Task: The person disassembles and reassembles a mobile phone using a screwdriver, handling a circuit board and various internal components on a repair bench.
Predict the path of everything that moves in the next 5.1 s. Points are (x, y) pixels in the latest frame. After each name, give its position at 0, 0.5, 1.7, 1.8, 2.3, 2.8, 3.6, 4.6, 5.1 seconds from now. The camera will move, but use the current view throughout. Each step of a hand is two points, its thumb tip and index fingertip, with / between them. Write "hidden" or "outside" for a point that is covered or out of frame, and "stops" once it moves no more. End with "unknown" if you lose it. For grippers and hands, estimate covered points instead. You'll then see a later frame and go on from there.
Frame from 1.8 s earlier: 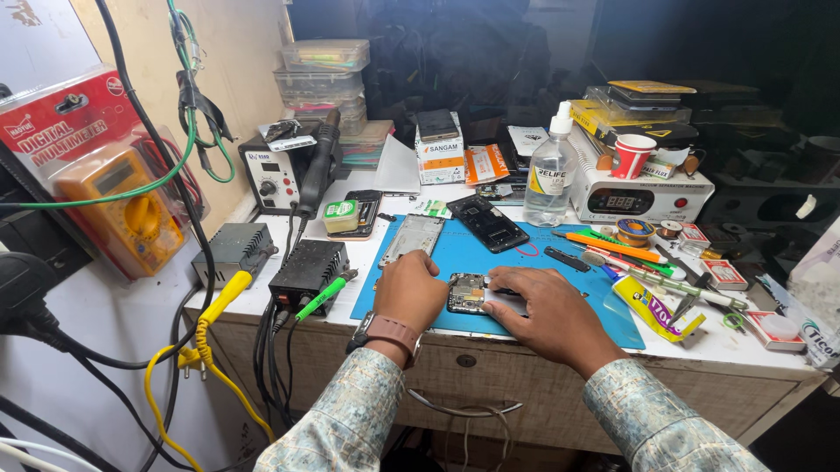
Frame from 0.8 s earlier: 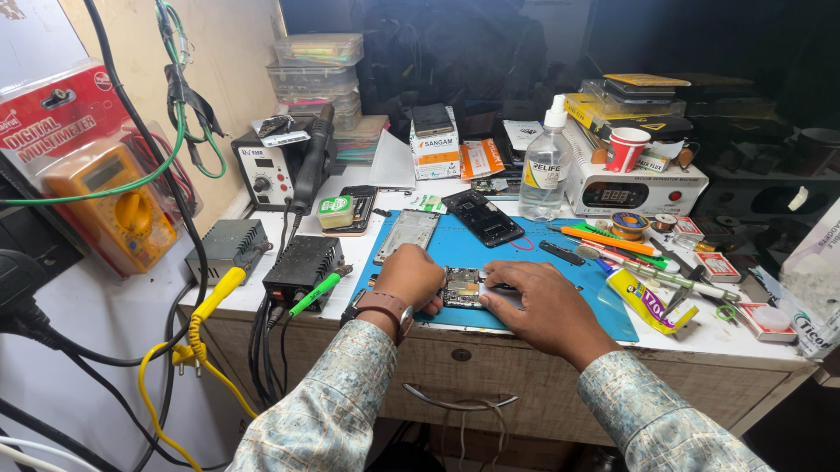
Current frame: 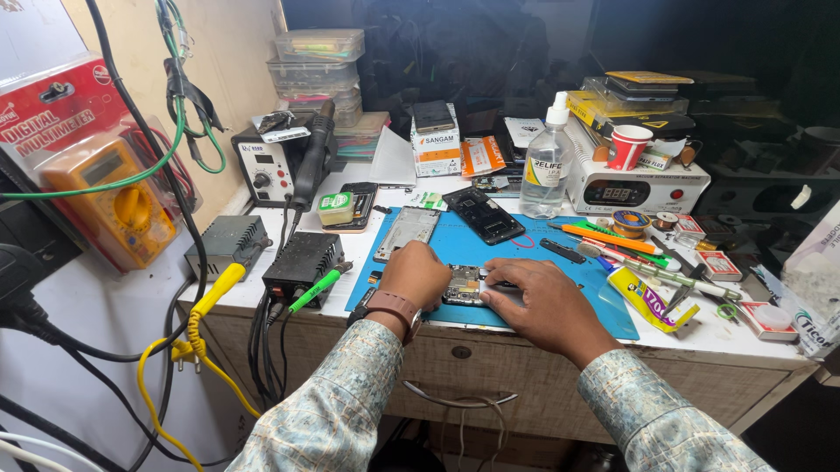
opened phone chassis with circuit board: (500, 288) (498, 286) (500, 288) (500, 288) (496, 286) (492, 286) (484, 232) (483, 210) (482, 210)
left hand: (441, 266)/(440, 285) (428, 284)/(440, 254) (441, 302)/(449, 269) (440, 292)/(448, 268) (437, 283)/(442, 275) (436, 280)/(442, 275) (462, 174)/(471, 166) (472, 158)/(477, 156) (474, 158)/(478, 157)
right hand: (485, 297)/(490, 288) (486, 296)/(490, 288) (487, 295)/(490, 287) (487, 296)/(491, 286) (482, 297)/(486, 277) (478, 309)/(469, 243) (477, 218)/(475, 186) (503, 164)/(494, 160) (504, 167)/(495, 162)

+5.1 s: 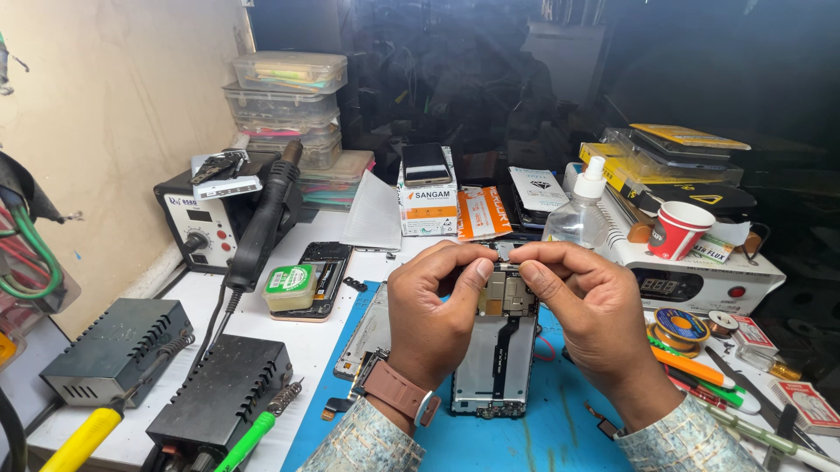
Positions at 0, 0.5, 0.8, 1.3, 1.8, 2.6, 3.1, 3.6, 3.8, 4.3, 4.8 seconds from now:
opened phone chassis with circuit board: (496, 336) (496, 338) (495, 339) (494, 338) (493, 336) (513, 291) stops
left hand: (487, 261)/(494, 258) (494, 266)/(500, 264) (496, 266)/(497, 265) (496, 270)/(500, 266) (509, 279)/(501, 268) (514, 285)/(504, 271) (515, 287)/(508, 275) (512, 294)/(509, 278) (509, 296)/(509, 280) (509, 286)/(505, 266) (510, 291)/(509, 276)
right hand: (529, 270)/(515, 257) (528, 272)/(517, 256) (528, 275)/(511, 258) (541, 264)/(511, 270) (530, 279)/(512, 271) (527, 299)/(521, 272) (531, 300)/(523, 276) (530, 300)/(528, 281) (530, 301)/(528, 283) (536, 295)/(535, 275) (533, 307)/(529, 277)

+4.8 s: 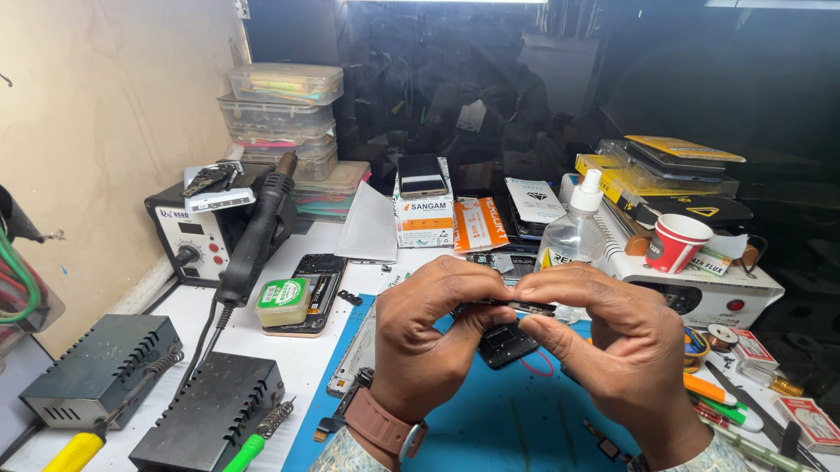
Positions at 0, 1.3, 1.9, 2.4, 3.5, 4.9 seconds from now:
opened phone chassis with circuit board: (508, 311) (501, 322) (502, 346) (504, 353) (504, 364) (526, 323)
left hand: (508, 309)/(507, 294) (507, 305)/(505, 289) (508, 298)/(504, 264) (512, 319)/(499, 297) (507, 316)/(509, 309) (516, 319)/(516, 303)
right hand: (531, 325)/(528, 294) (540, 325)/(532, 295) (547, 329)/(541, 317) (539, 349)/(544, 342) (546, 331)/(541, 325) (551, 329)/(558, 314)

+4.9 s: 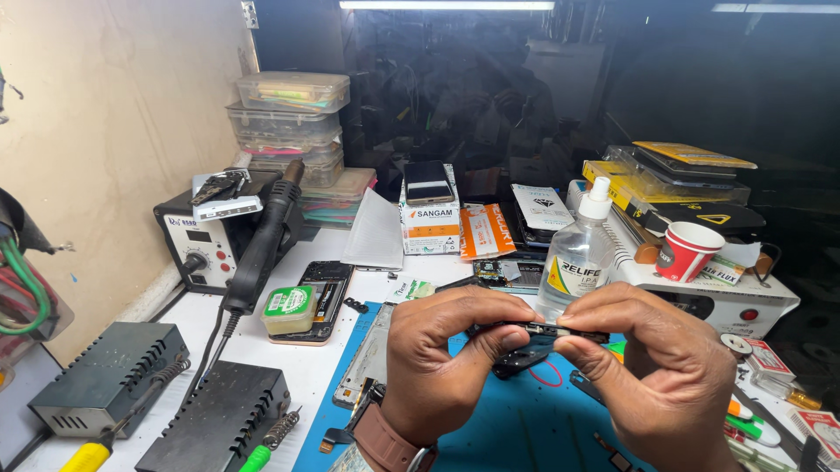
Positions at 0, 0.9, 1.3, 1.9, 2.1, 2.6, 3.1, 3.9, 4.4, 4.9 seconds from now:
opened phone chassis with circuit board: (535, 336) (538, 370) (537, 371) (538, 353) (538, 357) (543, 377) (536, 382) (525, 375) (517, 375) (529, 402)
left hand: (526, 332)/(526, 315) (526, 338)/(521, 329) (535, 334)/(523, 334) (533, 334)/(516, 328) (530, 334)/(517, 329) (528, 335)/(536, 321) (530, 337)/(543, 324) (496, 325)/(534, 302) (499, 306)/(519, 299) (497, 304)/(515, 301)
right hand: (562, 341)/(568, 326) (560, 349)/(555, 333) (558, 350)/(546, 333) (577, 347)/(559, 326) (575, 348)/(560, 327) (568, 339)/(548, 323) (575, 341)/(566, 320) (582, 319)/(565, 296) (587, 314)/(570, 293) (585, 310)/(567, 282)

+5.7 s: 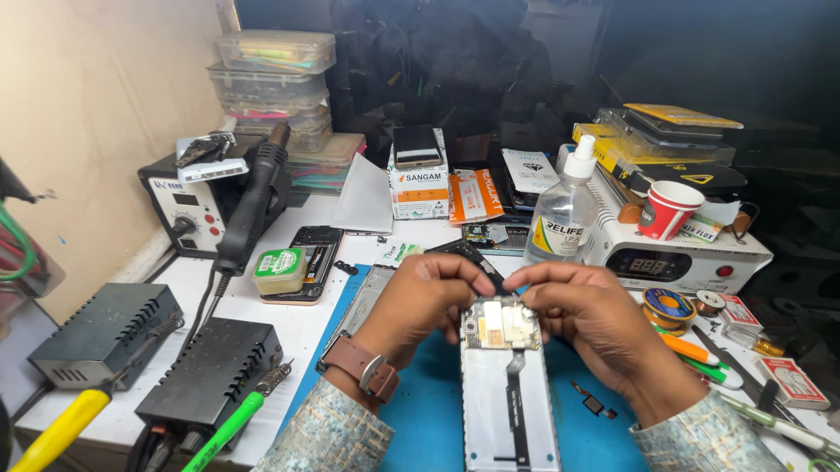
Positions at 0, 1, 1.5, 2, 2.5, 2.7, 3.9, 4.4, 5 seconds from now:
opened phone chassis with circuit board: (507, 391) outside outside (486, 469) stops
left hand: (474, 293)/(492, 291) (401, 435)/(407, 413) (409, 450)/(412, 428) (417, 451)/(413, 402) (412, 462)/(416, 406) (413, 459)/(419, 403) (422, 452)/(424, 389) stops
right hand: (531, 293)/(510, 285) (417, 375)/(408, 372) (417, 393)/(417, 370) (426, 395)/(420, 386) (476, 416)/(440, 378) (495, 417)/(455, 356) (648, 420)/(644, 406) (491, 306)/(487, 302) (513, 324)/(507, 319)

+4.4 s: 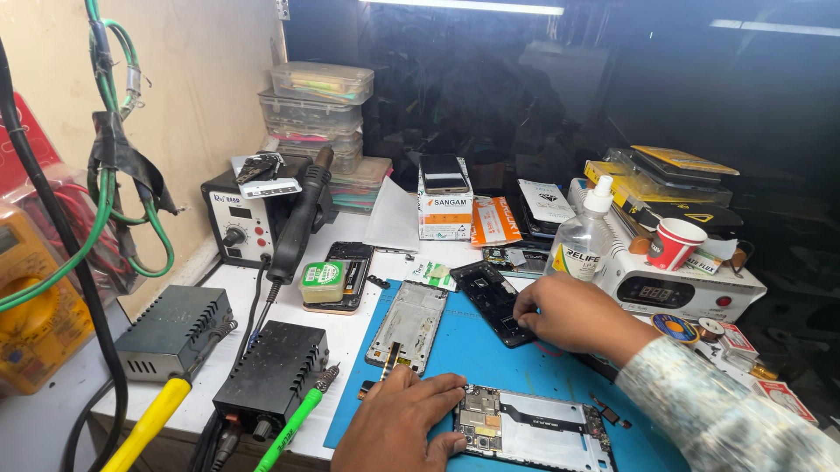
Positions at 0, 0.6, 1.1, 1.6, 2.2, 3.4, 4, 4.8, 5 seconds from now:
red precision screwdriver: (665, 380) (665, 380) (665, 380) (665, 380) (665, 380) (665, 380) (661, 377) (613, 392) (578, 395)
right hand: (522, 320)/(517, 316) (540, 337)/(533, 332) (514, 336)/(523, 338) (474, 383)/(481, 379) (476, 373)/(478, 383) (686, 369)/(679, 356) (675, 376)/(669, 369) (624, 366)/(616, 371) (571, 357)/(564, 363)

